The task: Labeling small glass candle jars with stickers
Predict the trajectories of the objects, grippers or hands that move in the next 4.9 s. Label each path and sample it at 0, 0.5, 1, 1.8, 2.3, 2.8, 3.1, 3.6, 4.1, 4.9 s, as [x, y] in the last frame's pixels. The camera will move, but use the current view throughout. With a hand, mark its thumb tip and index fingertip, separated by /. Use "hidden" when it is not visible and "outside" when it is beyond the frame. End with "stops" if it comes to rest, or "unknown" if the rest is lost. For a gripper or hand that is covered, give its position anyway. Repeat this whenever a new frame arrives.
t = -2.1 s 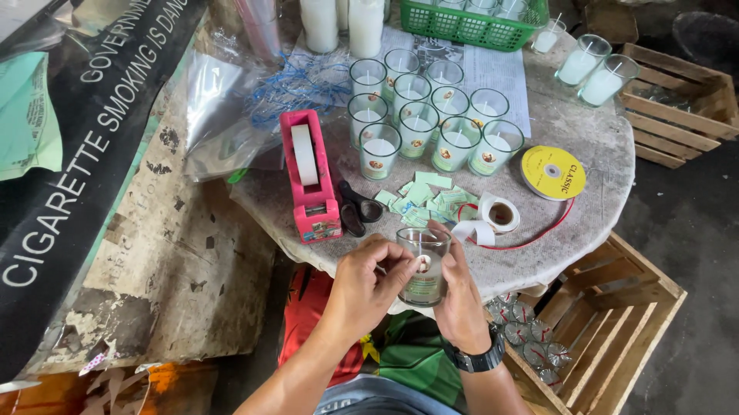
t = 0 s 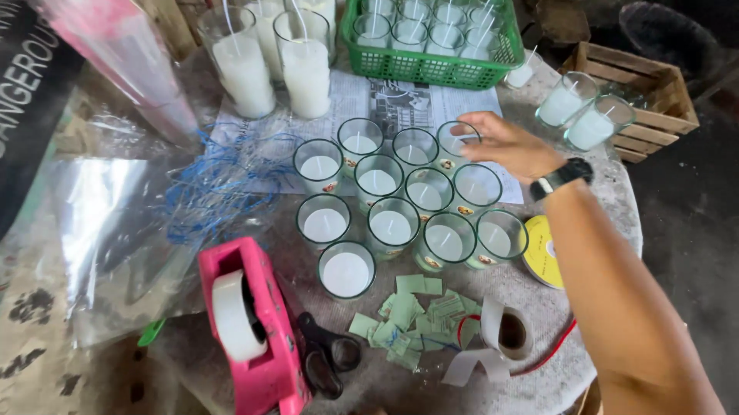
small glass candle jar: [566, 100] [562, 105] [579, 271] outside outside outside outside outside outside outside
right hand: [462, 157]/[459, 123] [564, 115]/[573, 107] [627, 313]/[624, 320] outside outside outside outside outside outside outside

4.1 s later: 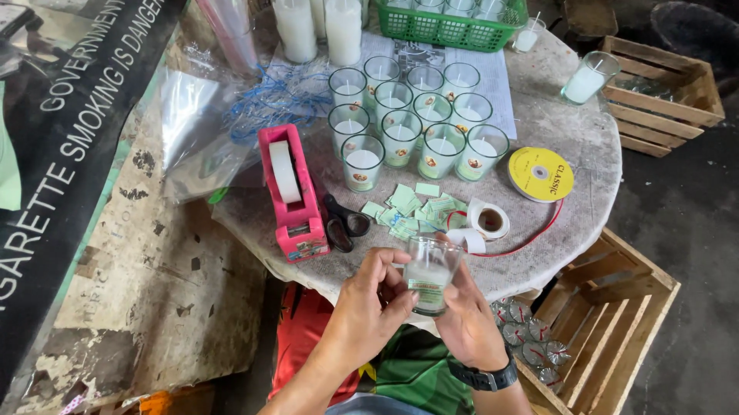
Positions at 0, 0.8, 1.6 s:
small glass candle jar: [430, 274] [426, 279] [346, 250]
small green paper label: [425, 282] [423, 288] [346, 255]
left hand: [415, 296]/[406, 262] [411, 302]/[405, 264] [292, 213]/[292, 213]
right hand: [445, 291]/[439, 237] [427, 303]/[437, 241] [349, 271]/[349, 230]

